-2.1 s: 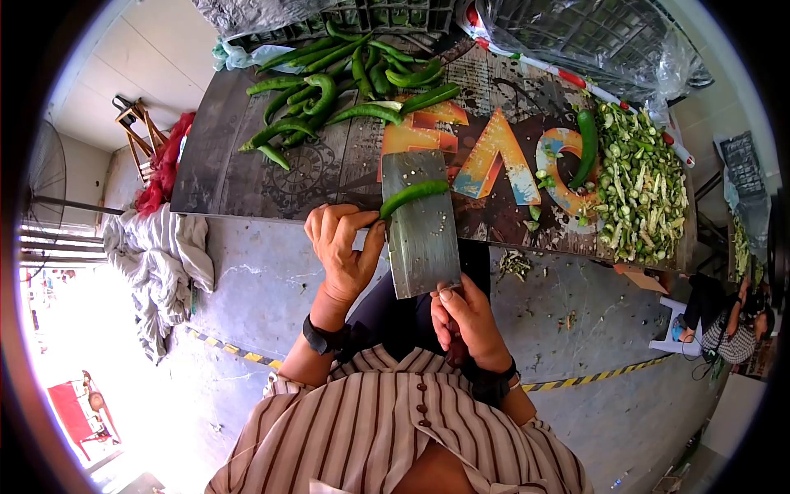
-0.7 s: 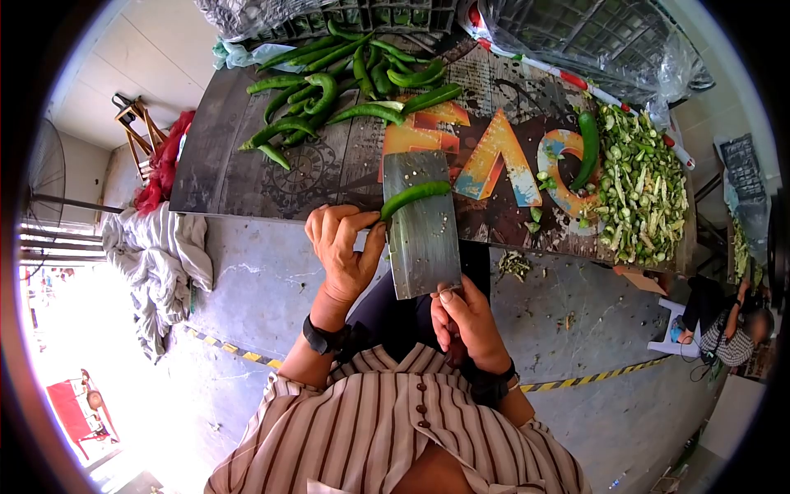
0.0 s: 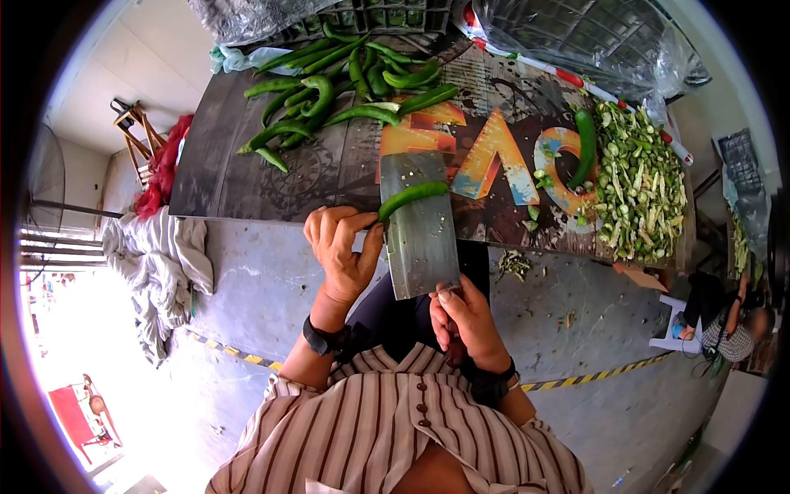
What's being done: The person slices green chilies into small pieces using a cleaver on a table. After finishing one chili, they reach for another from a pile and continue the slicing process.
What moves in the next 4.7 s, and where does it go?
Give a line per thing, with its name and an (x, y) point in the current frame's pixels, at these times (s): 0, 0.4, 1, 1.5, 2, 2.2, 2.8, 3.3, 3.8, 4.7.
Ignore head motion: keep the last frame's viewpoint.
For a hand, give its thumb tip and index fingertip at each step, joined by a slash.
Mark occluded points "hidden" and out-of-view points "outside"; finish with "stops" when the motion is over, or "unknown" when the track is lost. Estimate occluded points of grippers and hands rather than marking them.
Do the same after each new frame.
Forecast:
steel cleaver with reddish handle: (419, 225) (419, 225) (418, 225) (420, 225) (420, 225) (421, 225) (418, 224) (425, 228) (434, 234) (433, 232)
curved green chili: (412, 194) (411, 194) (411, 194) (411, 194) (411, 194) (412, 195) (412, 195) (414, 200) (412, 200) (392, 188)

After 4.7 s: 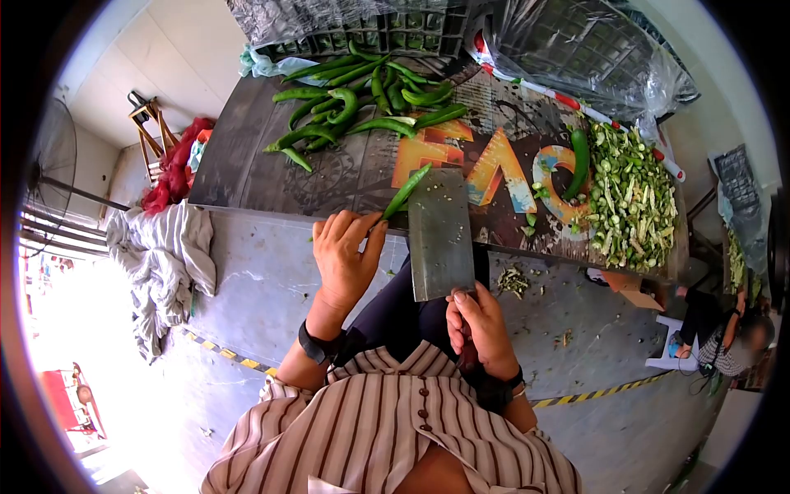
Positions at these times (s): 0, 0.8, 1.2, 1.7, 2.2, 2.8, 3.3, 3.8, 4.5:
steel cleaver with reddish handle: (441, 233) (451, 231) (456, 230) (471, 229) (486, 229) (478, 230) (473, 229) stops
curved green chili: (406, 191) (410, 193) (398, 200) stops
left hand: (379, 226)/(377, 216) (378, 221)/(374, 214) (360, 211)/(357, 204) (365, 218)/(362, 196) (402, 250)/(410, 237) (397, 238)/(404, 225) stops

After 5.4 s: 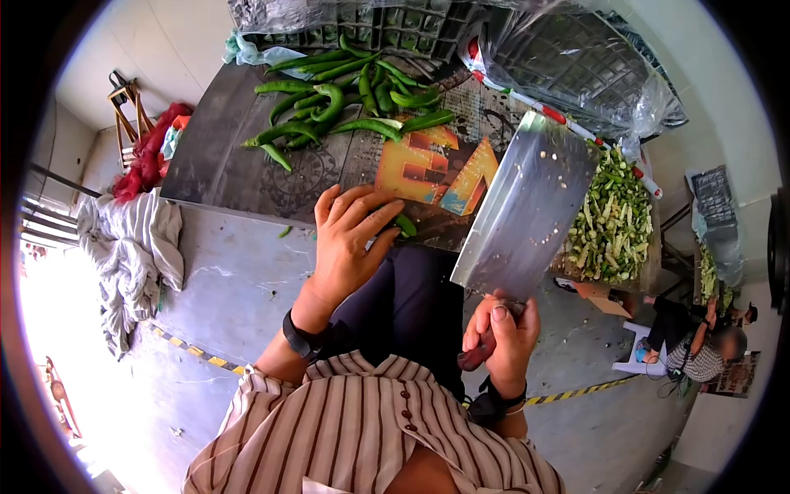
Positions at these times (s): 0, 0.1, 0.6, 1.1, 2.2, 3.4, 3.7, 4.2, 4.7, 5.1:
steel cleaver with reddish handle: (528, 206) (512, 200) (468, 180) (425, 180) (411, 178) (402, 175) (400, 180) (414, 179) (410, 180) (403, 171)
left hand: (390, 229)/(395, 205) (390, 229)/(396, 209) (389, 230)/(392, 213) (391, 232)/(392, 221) stops
right hand: (495, 303)/(491, 294) (499, 296)/(496, 288) (473, 267)/(470, 265) (444, 262)/(454, 260) (445, 249)/(464, 248) (436, 243)/(453, 243) (433, 246)/(454, 243) (445, 257)/(466, 258) (443, 257)/(460, 255) (435, 245)/(450, 240)

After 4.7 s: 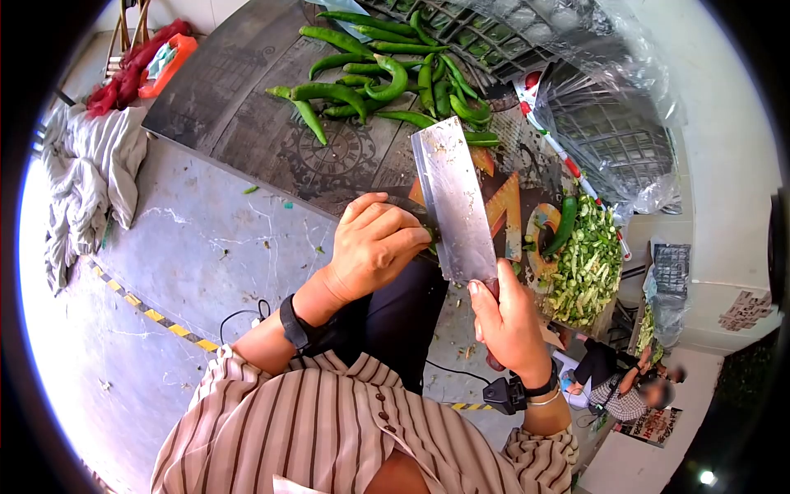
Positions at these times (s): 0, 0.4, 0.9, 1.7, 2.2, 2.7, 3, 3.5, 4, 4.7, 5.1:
steel cleaver with reddish handle: (454, 200) (452, 188) (445, 191) (504, 175) (505, 212) (452, 199) (446, 200) (431, 169) (443, 181) (432, 165) (439, 185)
curved green chili: (432, 239) (430, 234) (426, 233) (421, 230) (408, 226) (418, 230) stops
right hand: (469, 287)/(484, 288) (465, 274)/(478, 271) (458, 273)/(476, 275) (500, 263)/(513, 271) (505, 291)/(503, 295) (462, 286)/(476, 287) (461, 284)/(478, 282) (449, 253)/(464, 251) (458, 271)/(477, 271) (448, 248)/(463, 242) (456, 273)/(473, 273)

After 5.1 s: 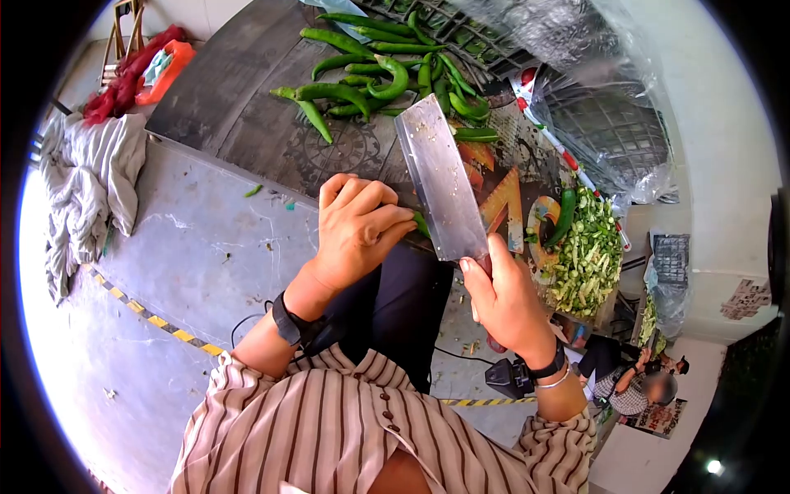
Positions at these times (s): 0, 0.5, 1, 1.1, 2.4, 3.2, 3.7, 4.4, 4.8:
steel cleaver with reddish handle: (442, 179) (423, 163) (511, 155) (501, 167) (430, 176) (414, 149) (420, 174) (419, 148) (414, 174)
left hand: (409, 225)/(405, 218) (409, 227)/(406, 217) (409, 225)/(407, 215) (409, 224)/(406, 215) (392, 225)/(392, 215) stops
right hand: (462, 264)/(478, 263) (444, 242)/(462, 237) (510, 232)/(515, 239) (505, 244)/(511, 251) (459, 261)/(477, 253) (440, 229)/(459, 227) (451, 255)/(471, 250) (449, 232)/(463, 233) (447, 254)/(466, 249)

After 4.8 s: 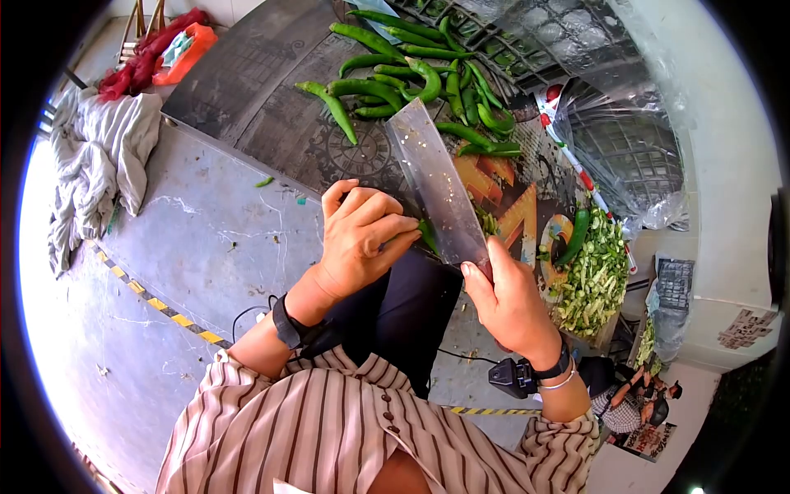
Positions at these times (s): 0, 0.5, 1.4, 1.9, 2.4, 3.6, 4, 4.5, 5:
steel cleaver with reddish handle: (438, 184) (434, 147) (434, 183) (446, 166) (439, 175) (441, 176) (454, 182) (483, 177) (457, 186)
right hand: (464, 268)/(482, 264) (452, 232)/(470, 234) (459, 262)/(479, 260) (466, 255)/(486, 254) (463, 265)/(484, 264) (463, 261)/(479, 261) (475, 248)/(469, 251) (492, 253)/(485, 252) (477, 280)/(488, 275)

